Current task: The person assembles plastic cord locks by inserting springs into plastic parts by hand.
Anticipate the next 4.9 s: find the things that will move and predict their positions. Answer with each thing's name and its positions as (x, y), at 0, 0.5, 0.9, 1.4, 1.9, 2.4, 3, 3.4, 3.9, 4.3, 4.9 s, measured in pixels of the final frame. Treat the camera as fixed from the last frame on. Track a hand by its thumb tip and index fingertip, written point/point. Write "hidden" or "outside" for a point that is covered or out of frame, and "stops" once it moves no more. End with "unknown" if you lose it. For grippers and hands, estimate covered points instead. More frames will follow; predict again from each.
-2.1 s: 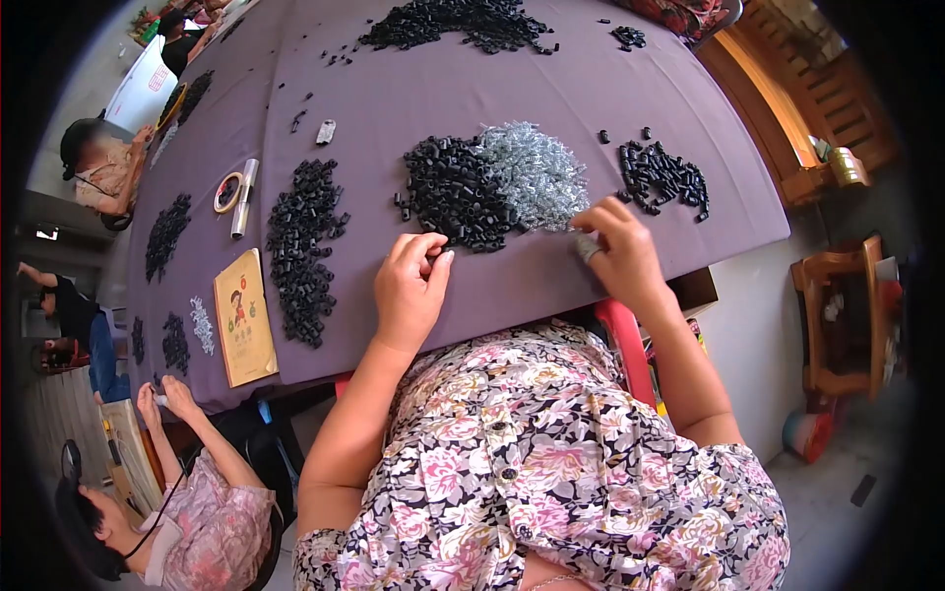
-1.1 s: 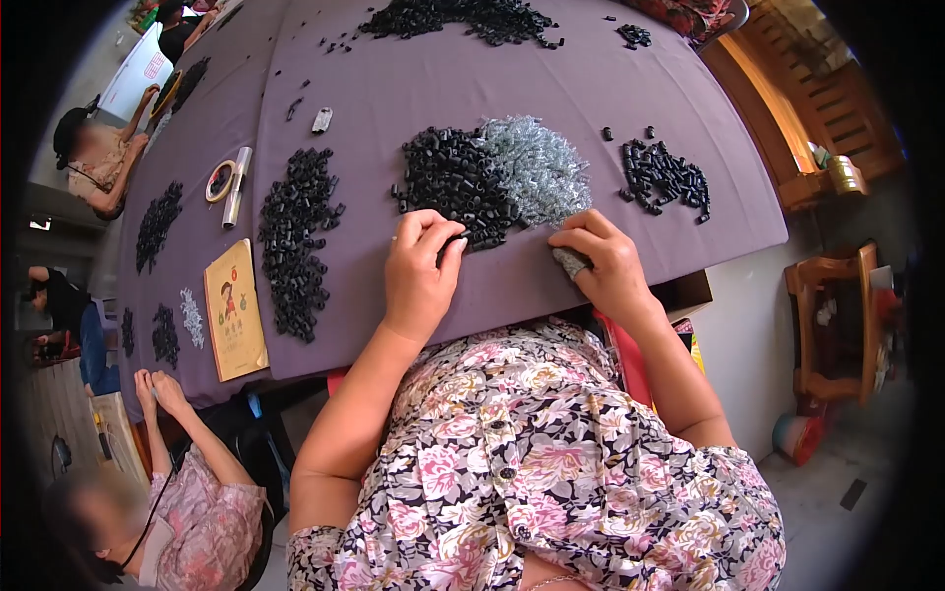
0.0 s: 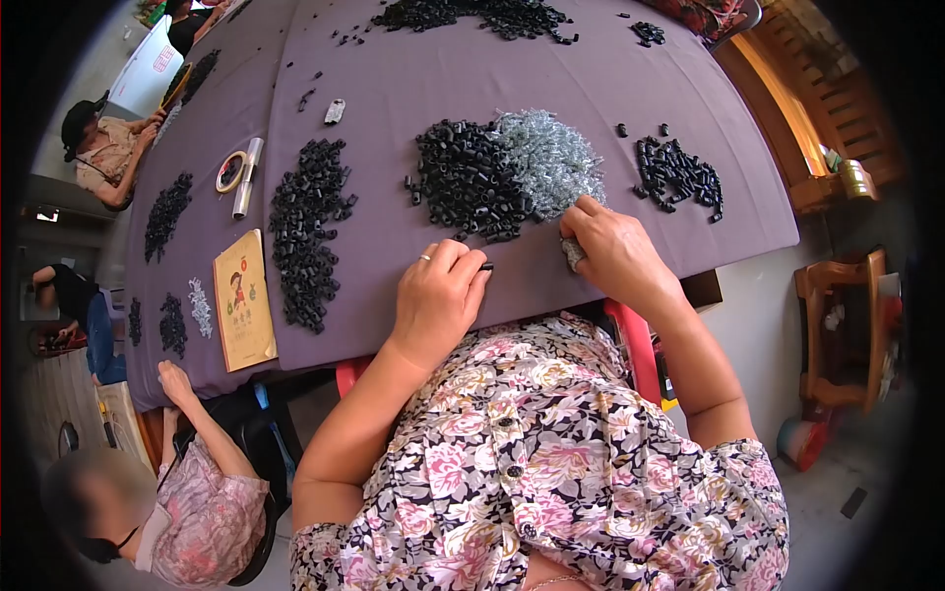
black plastic cord lock body: (486, 267) (485, 263) (499, 268) (493, 260) (501, 265) (503, 279) (468, 268) (445, 261) stops
left hand: (482, 276)/(480, 263) (483, 271)/(483, 263) (496, 276)/(499, 266) (497, 266)/(497, 253) (491, 268)/(497, 256) (503, 287)/(506, 275) (482, 275)/(493, 271) (440, 263)/(447, 260) stops
right hand: (584, 254)/(574, 233) (525, 263)/(528, 254) (515, 270)/(516, 262) (517, 266)/(517, 255) (516, 270)/(516, 261) (513, 280)/(519, 270) (510, 282)/(493, 269) (506, 246)/(487, 225) (471, 245)/(464, 234) (495, 231)/(481, 216) (473, 238)/(467, 231)

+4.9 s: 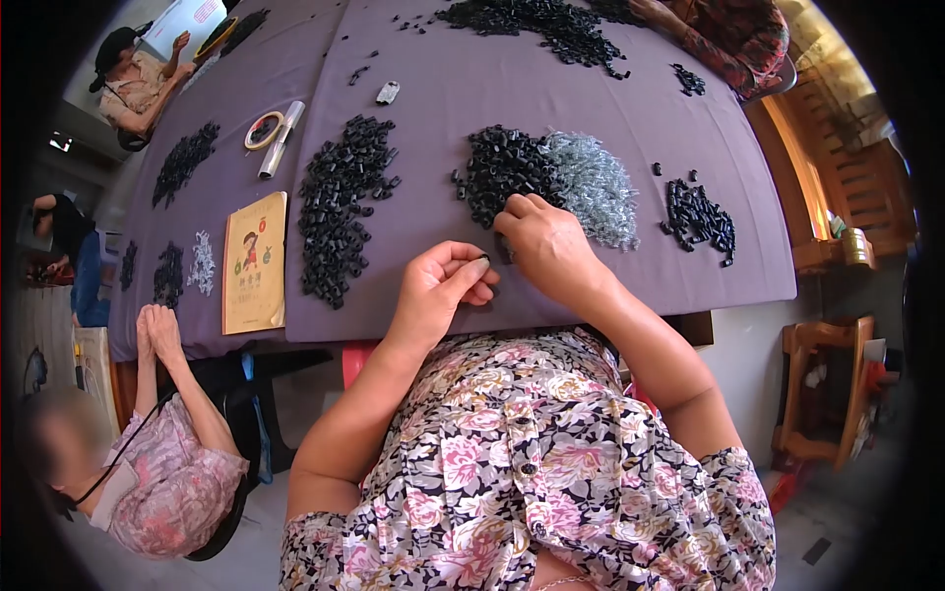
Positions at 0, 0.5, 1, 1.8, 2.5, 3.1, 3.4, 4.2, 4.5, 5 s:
black plastic cord lock body: (484, 259) (526, 259) (536, 266) (531, 265) hidden hidden hidden (557, 247) (670, 208) hidden
left hand: (480, 260)/(484, 257) (522, 263)/(525, 256) (534, 269)/(536, 266) (528, 268)/(531, 260) (519, 251)/(528, 250) (520, 257)/(537, 264) (527, 257)/(545, 265) (522, 258)/(543, 274) (483, 241)/(508, 254) unknown
right hand: (513, 242)/(508, 234) (551, 261)/(537, 240) (552, 273)/(543, 258) (552, 276)/(539, 257) (533, 272)/(537, 252) (523, 280)/(532, 263) (527, 279)/(536, 263) (549, 263)/(565, 239) (658, 210)/(669, 208) (662, 225)/(675, 191)

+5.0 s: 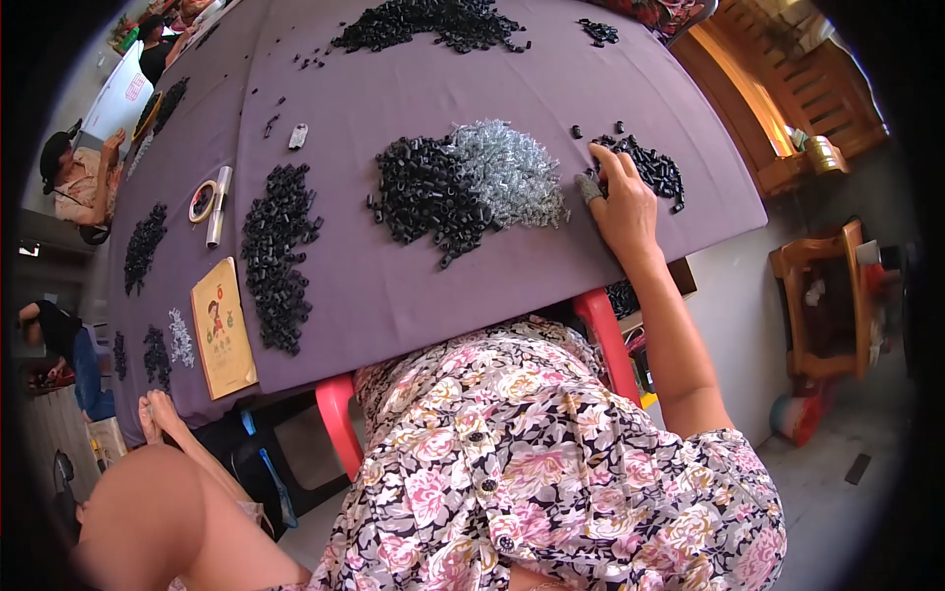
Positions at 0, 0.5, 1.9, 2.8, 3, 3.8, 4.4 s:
black plastic cord lock body: hidden hidden hidden hidden (438, 258) (456, 268) (434, 262)
small metal spring: hidden hidden hidden (566, 219) (565, 226) (473, 267) (472, 247)
right hand: (592, 188)/(594, 150) (595, 184)/(598, 150) (592, 250)/(576, 224) (591, 239)/(580, 217) (594, 241)/(582, 219) (486, 274)/(489, 261) (484, 250)/(481, 240)

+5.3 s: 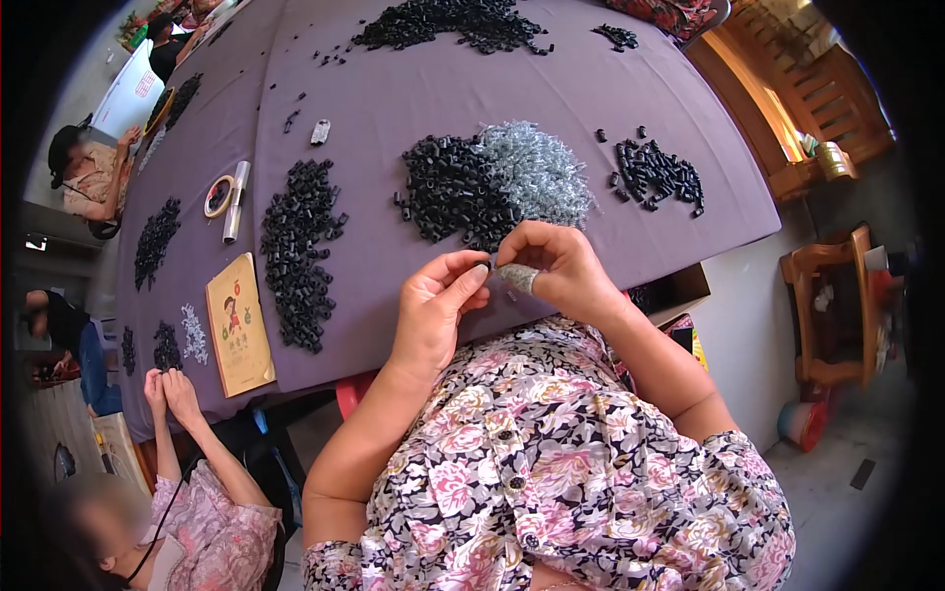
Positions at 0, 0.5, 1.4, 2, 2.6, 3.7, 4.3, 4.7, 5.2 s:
black plastic cord lock body: (486, 266) (491, 278) (448, 273) (447, 274) (458, 278) (473, 280) (470, 276) (468, 272) (465, 269)
left hand: (476, 272)/(482, 256) (487, 282)/(494, 273) (444, 277)/(449, 272) (443, 278)/(449, 272) (458, 285)/(461, 272) (477, 285)/(480, 276) (479, 284)/(482, 272) (465, 281)/(470, 273) (457, 269)/(468, 266)
right hand: (506, 275)/(503, 264) (510, 283)/(504, 269) (541, 267)/(523, 246) (482, 253)/(476, 242) (473, 280)/(469, 270) (498, 279)/(467, 255) (500, 284)/(465, 261) (502, 280)/(470, 251) (492, 291)/(464, 254)

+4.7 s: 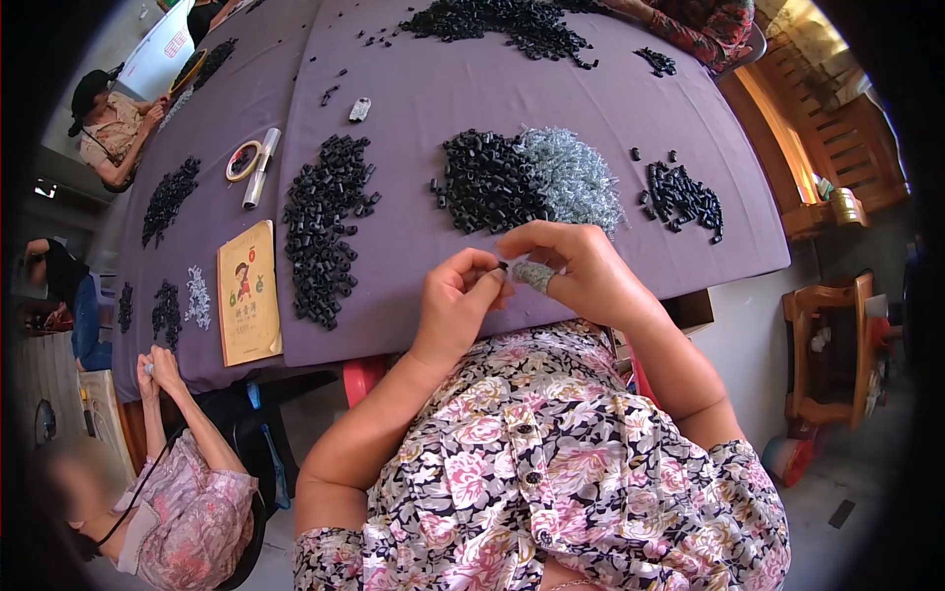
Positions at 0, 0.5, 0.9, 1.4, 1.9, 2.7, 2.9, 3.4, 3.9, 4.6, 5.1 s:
left hand: (498, 274)/(502, 267) (491, 261)/(502, 259) (500, 264)/(518, 276) (498, 262)/(518, 278) (497, 264)/(517, 278) (497, 261)/(517, 275) (497, 260)/(519, 275) (500, 262)/(518, 276) (500, 264)/(520, 282) stops
right hand: (537, 276)/(510, 244) (522, 287)/(501, 247) (514, 296)/(515, 270) (512, 298)/(508, 269) (514, 295)/(513, 270) (507, 299)/(503, 265) (508, 303)/(504, 263) (509, 299)/(503, 267) (512, 295)/(504, 263) (538, 292)/(506, 260) (537, 285)/(516, 265)

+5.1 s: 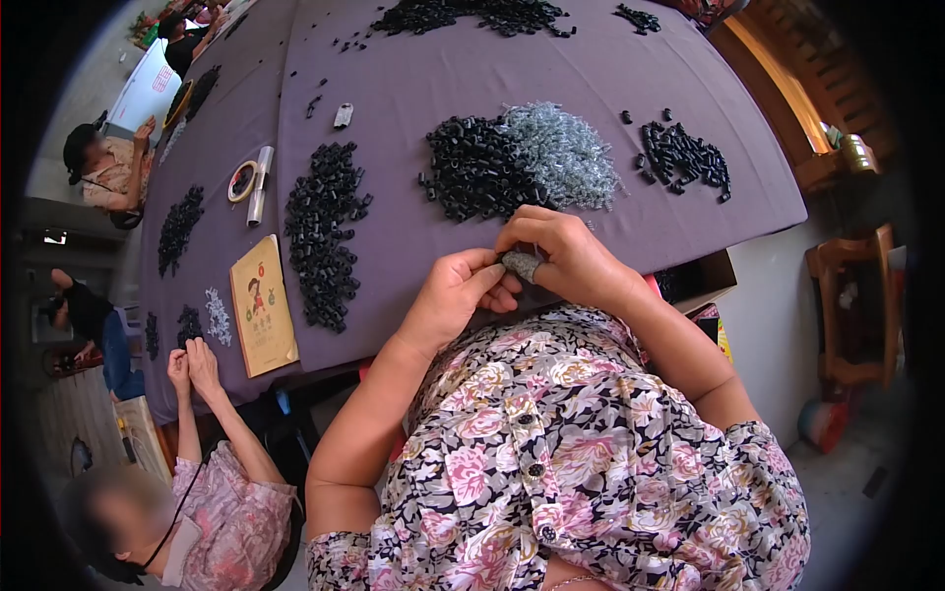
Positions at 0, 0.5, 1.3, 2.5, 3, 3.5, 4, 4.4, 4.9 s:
black plastic cord lock body: hidden hidden hidden hidden hidden hidden (590, 192) (688, 173) hidden
left hand: (498, 263)/(514, 268) (500, 265)/(515, 264) (499, 260)/(515, 261) (503, 264)/(517, 266) (496, 249)/(515, 251) (497, 254)/(522, 258) (480, 249)/(504, 258) (509, 236)/(511, 219) (494, 245)/(493, 230)
right hand: (530, 266)/(506, 249) (526, 271)/(509, 253) (514, 263)/(507, 248) (517, 258)/(509, 248) (521, 277)/(480, 238) (519, 280)/(484, 247) (583, 203)/(572, 179) (690, 195)/(684, 148) (605, 244)/(595, 221)

